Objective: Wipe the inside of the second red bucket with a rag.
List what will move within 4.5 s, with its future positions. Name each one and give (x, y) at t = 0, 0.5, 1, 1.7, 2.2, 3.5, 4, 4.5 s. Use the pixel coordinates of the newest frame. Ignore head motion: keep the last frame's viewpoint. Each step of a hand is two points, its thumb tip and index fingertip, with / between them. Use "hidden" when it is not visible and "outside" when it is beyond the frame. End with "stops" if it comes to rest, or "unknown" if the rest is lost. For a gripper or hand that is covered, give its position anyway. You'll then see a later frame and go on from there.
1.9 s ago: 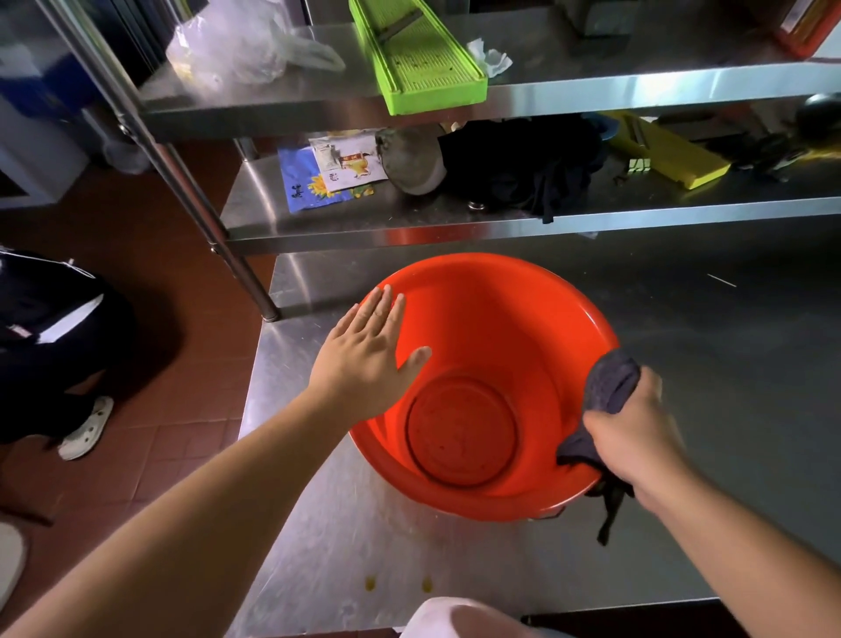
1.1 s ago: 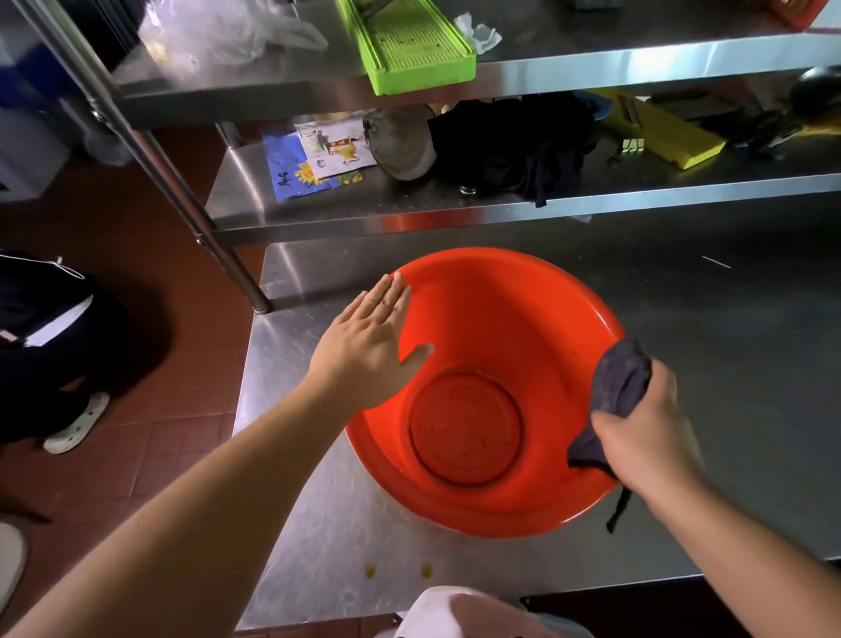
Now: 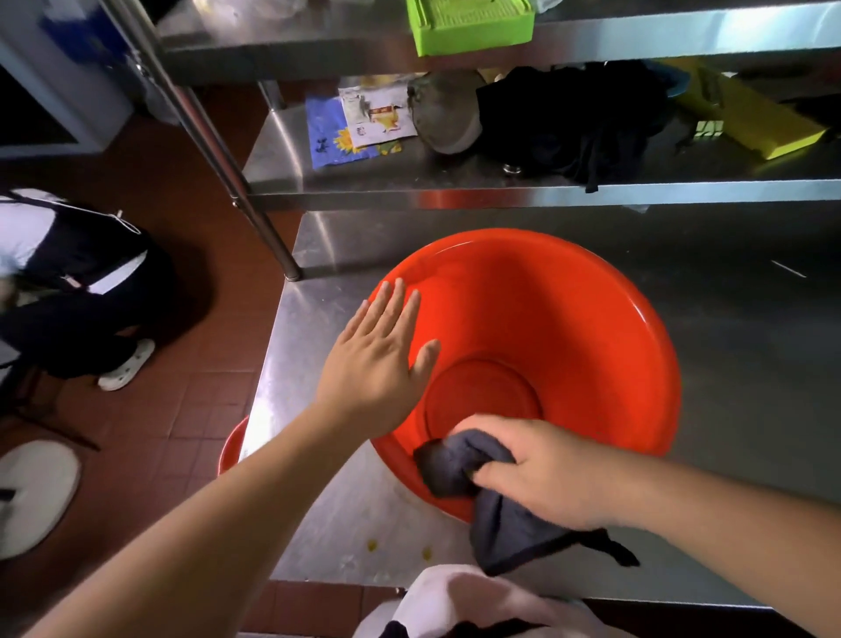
dark gray rag: (497, 497) (484, 494) (474, 492) (532, 492) (539, 483) (521, 501) (487, 496) (444, 489)

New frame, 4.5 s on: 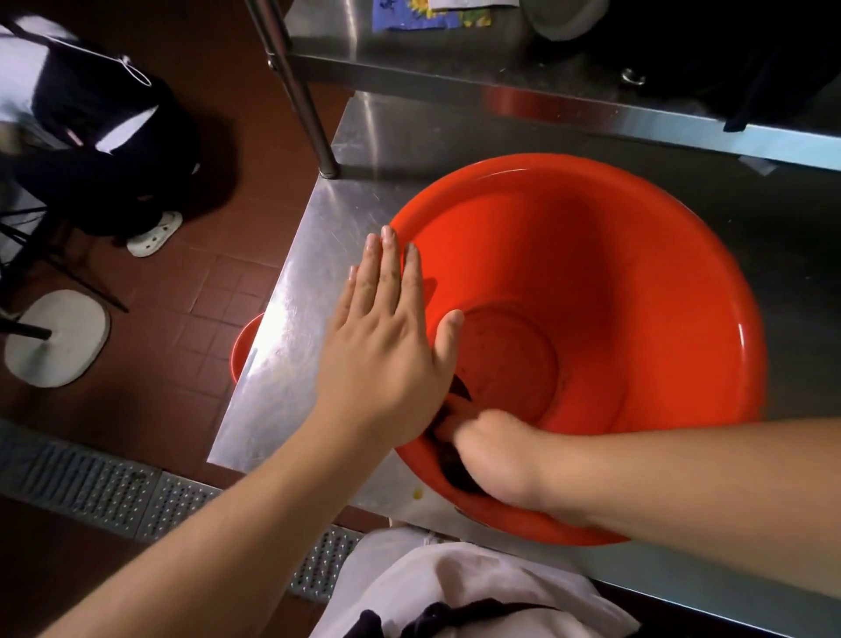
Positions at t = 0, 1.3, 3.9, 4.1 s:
red plastic bucket: (565, 347) (566, 353) (573, 384) (565, 384)
dark gray rag: (456, 454) (589, 441) (481, 490) (473, 498)
left hand: (445, 301)/(392, 241) (457, 304)/(412, 238) (456, 324)/(413, 259) (451, 326)/(409, 262)
right hand: (453, 438)/(439, 426) (585, 474)/(564, 445) (439, 458)/(435, 453) (480, 506)/(459, 472)

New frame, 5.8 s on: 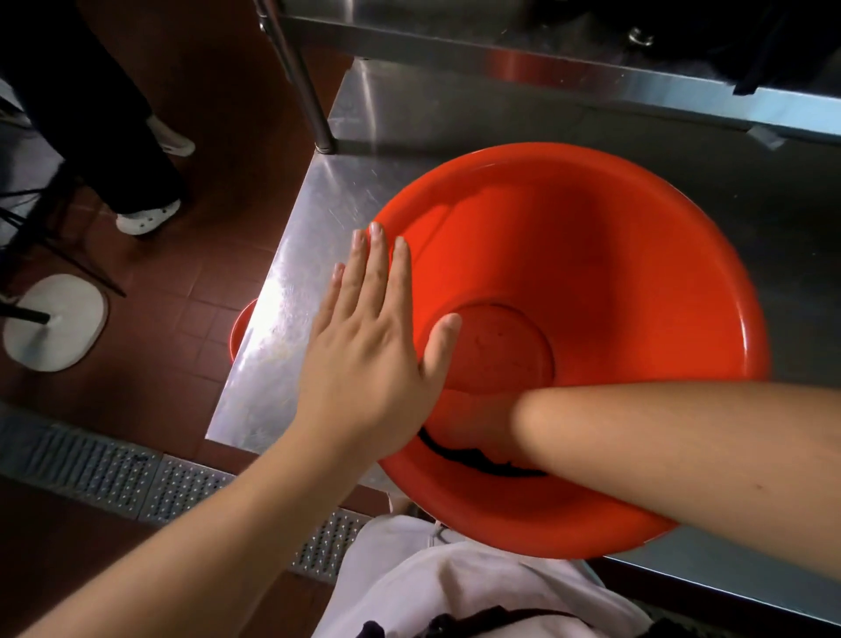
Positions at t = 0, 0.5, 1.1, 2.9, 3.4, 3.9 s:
dark gray rag: (483, 465) (470, 481) (469, 474) hidden (465, 471) (488, 460)

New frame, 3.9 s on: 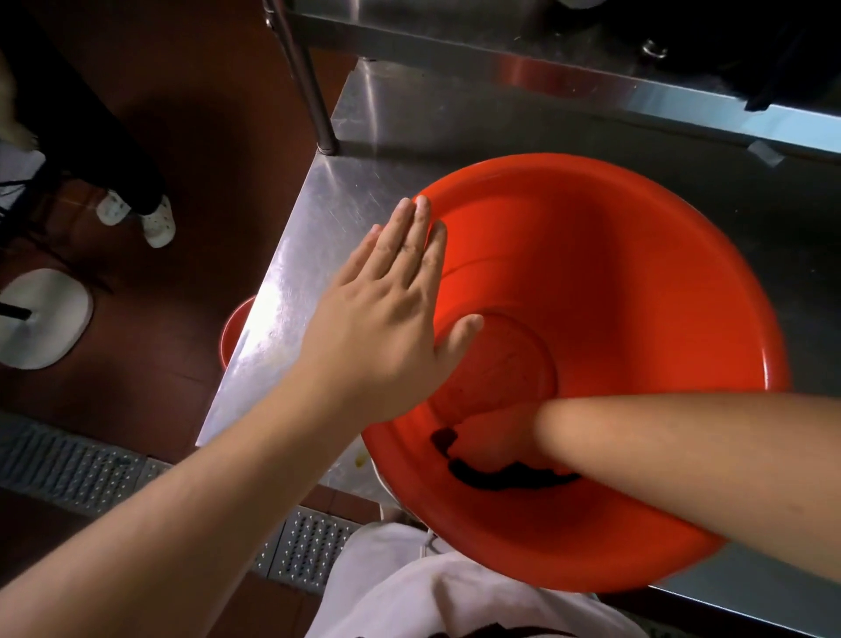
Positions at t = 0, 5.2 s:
dark gray rag: (493, 474) (467, 436)
right hand: (452, 450)/(465, 455) (448, 420)/(460, 425)

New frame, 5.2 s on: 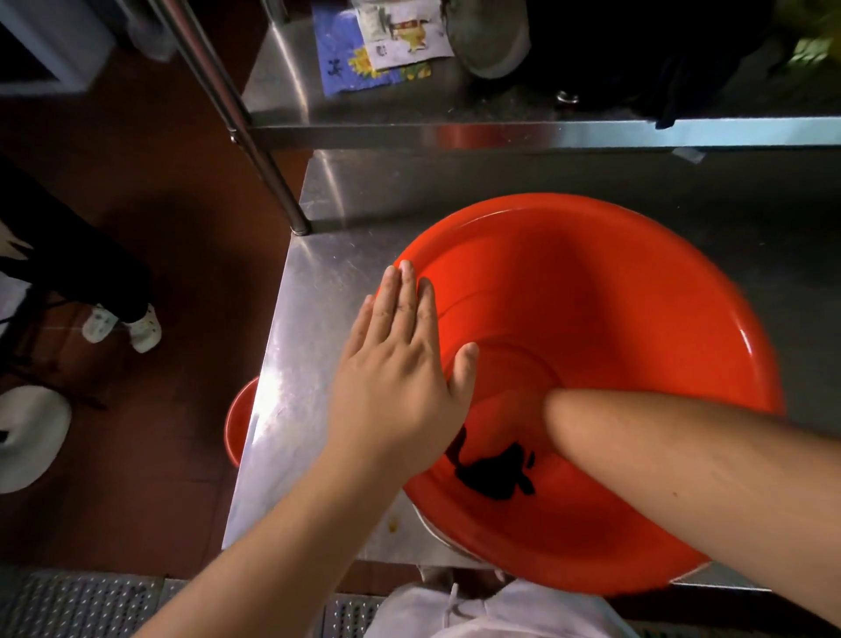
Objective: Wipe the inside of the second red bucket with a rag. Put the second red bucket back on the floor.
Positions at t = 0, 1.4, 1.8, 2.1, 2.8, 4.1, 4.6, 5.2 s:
red plastic bucket: (578, 388) (557, 383) (558, 381) (561, 379) (544, 404) outside (8, 375) (148, 294)
dark gray rag: (493, 471) outside (736, 440) (715, 471) (715, 471) hidden hidden hidden
left hand: (467, 334)/(418, 275) (469, 337)/(421, 264) (468, 338)/(421, 266) (452, 330)/(402, 264) (333, 392)/(339, 382) outside outside (76, 291)/(86, 285)
right hand: (471, 460)/(484, 462) (833, 343)/outside (740, 421)/(749, 412) (756, 343)/(752, 363) (747, 335)/(721, 330) (98, 444)/(81, 442) (136, 315)/(117, 311) (207, 279)/(212, 284)

